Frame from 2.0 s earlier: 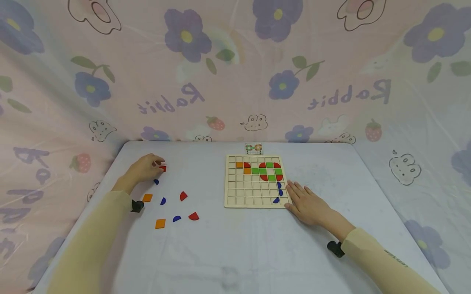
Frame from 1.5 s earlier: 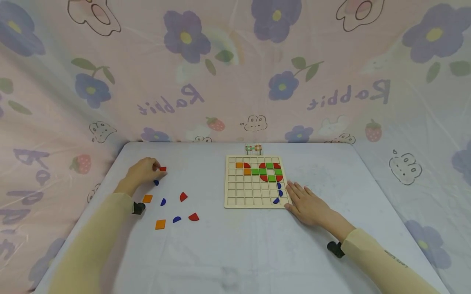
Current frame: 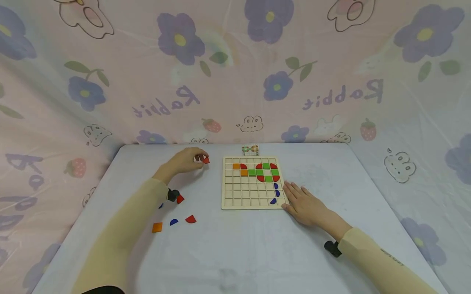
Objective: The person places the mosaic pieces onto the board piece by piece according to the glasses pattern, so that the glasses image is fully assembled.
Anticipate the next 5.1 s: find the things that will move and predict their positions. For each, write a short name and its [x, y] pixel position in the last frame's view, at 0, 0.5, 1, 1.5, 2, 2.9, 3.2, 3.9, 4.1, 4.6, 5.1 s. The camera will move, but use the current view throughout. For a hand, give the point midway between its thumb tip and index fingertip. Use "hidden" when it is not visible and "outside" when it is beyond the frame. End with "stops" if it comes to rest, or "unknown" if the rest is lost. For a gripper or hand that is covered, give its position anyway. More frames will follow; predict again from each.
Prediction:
red quarter-circle tile: [206, 161] [223, 162] [229, 165] stops
orange square tile: [143, 201] [143, 201] [143, 201] [143, 201] [143, 201] [143, 201] [143, 201] [142, 202] [143, 201] [151, 194] [183, 182]
left hand: [207, 162] [226, 163] [231, 166] [231, 167] [226, 163] [172, 182] [153, 193] [142, 203] [142, 203] [150, 197] [182, 186]

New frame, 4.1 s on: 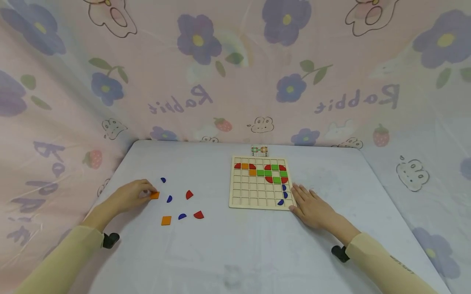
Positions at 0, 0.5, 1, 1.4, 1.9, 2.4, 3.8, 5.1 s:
orange square tile: [155, 195] [163, 188] [194, 178] [223, 171] [238, 172] stops
left hand: [154, 197] [161, 192] [193, 182] [222, 174] [237, 173] [238, 174] [231, 166] [189, 199]

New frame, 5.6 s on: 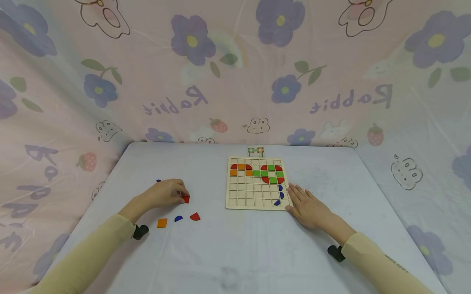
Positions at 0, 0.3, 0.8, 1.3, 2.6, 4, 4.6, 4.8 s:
red quarter-circle tile: [186, 199] [190, 201] [190, 201] [199, 195] [234, 178] stops
left hand: [186, 202] [187, 203] [192, 204] [202, 198] [237, 181] [225, 175] [179, 193] [169, 204]

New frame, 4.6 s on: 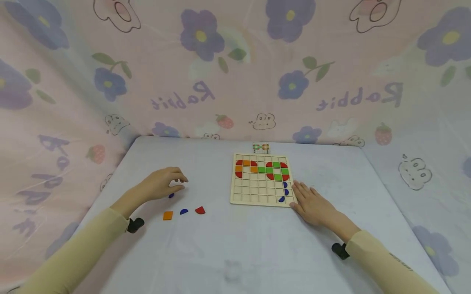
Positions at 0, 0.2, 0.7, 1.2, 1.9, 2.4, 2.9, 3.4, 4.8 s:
orange square tile: [168, 216] [168, 216] [168, 216] [167, 217] [177, 207] [201, 194] [223, 185] [239, 176] [247, 176]
left hand: [185, 187] [175, 198] [167, 219] [166, 220] [175, 211] [199, 197] [222, 188] [238, 179] [248, 177]

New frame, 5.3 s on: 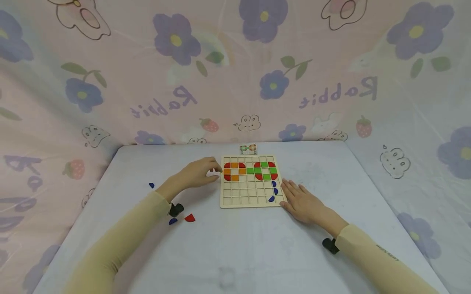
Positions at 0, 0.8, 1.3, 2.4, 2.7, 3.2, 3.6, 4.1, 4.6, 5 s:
red quarter-circle tile: [190, 218] [190, 218] [190, 219] [210, 210] [221, 201] [238, 186] [243, 179] stops
left hand: [221, 177] [189, 216] [188, 220] [209, 214] [220, 204] [237, 188] [243, 181] [244, 180] stops

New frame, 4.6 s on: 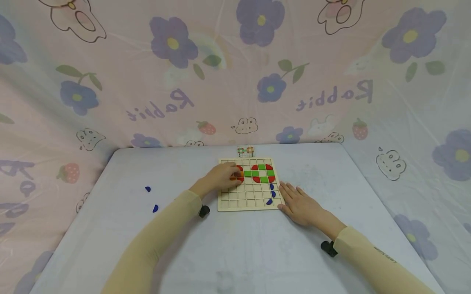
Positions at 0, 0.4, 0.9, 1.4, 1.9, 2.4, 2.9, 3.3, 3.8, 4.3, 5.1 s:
blue semicircle tile: [148, 189] [148, 189] [148, 189] [148, 189] [147, 188] [147, 188] [152, 190] [154, 191] [162, 190] [189, 183] [223, 186]
left hand: [243, 181] [244, 183] [242, 178] [207, 174] [161, 181] [147, 190] [153, 192] [155, 193] [163, 192] [191, 185] [226, 187]

